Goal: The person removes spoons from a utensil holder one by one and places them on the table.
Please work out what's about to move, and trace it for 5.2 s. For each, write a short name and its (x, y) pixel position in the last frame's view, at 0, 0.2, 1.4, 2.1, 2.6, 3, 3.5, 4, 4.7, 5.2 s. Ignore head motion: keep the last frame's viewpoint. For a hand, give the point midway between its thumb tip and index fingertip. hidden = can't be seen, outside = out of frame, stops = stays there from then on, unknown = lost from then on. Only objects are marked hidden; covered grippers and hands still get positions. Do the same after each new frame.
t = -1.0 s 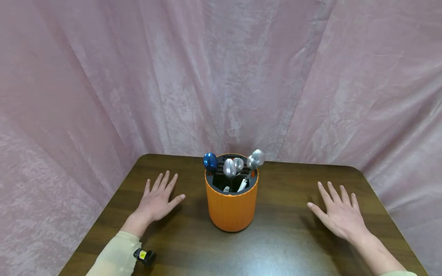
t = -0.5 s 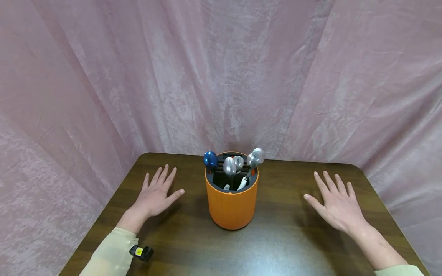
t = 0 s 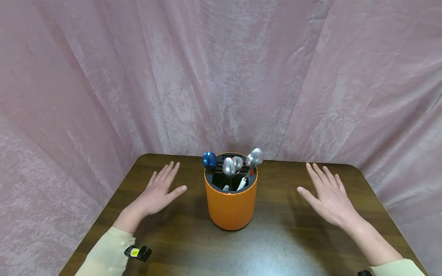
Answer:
left hand: (180, 175) (183, 173) (209, 175) (213, 175) stops
right hand: (301, 176) (297, 172) (269, 160) (258, 157) (255, 156) (256, 155) (256, 155) (256, 155) (258, 154) (259, 151)

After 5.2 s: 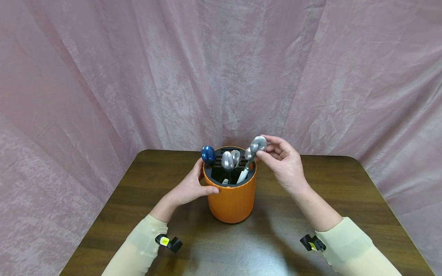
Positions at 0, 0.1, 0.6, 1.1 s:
spoon with rounded white handle: (247, 167) (248, 166) (253, 160) (263, 152)
right hand: (257, 146) (258, 145) (265, 137) (276, 130)

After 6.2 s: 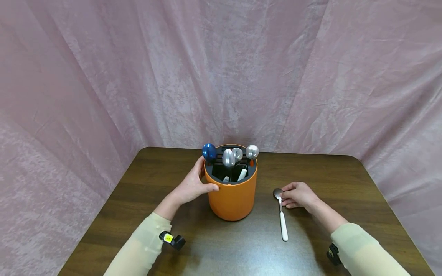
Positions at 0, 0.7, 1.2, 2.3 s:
right hand: (278, 192) (285, 178) (284, 169) (256, 153)

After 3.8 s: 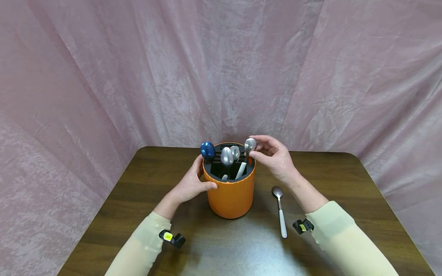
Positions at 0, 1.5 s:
spoon with square-ended white handle: (244, 164) (270, 134)
right hand: (248, 147) (283, 116)

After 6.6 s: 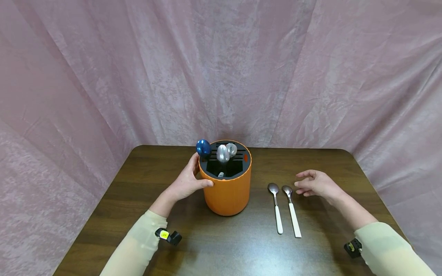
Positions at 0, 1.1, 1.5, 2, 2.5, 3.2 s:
right hand: (293, 179) (286, 147) (270, 143) (253, 141) (239, 144) (223, 149)

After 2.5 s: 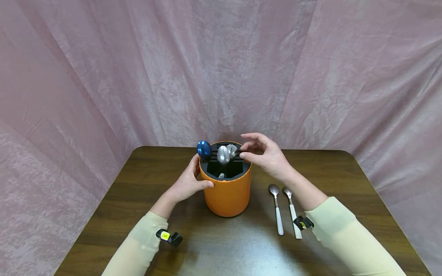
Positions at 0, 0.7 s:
right hand: (239, 146) (224, 151)

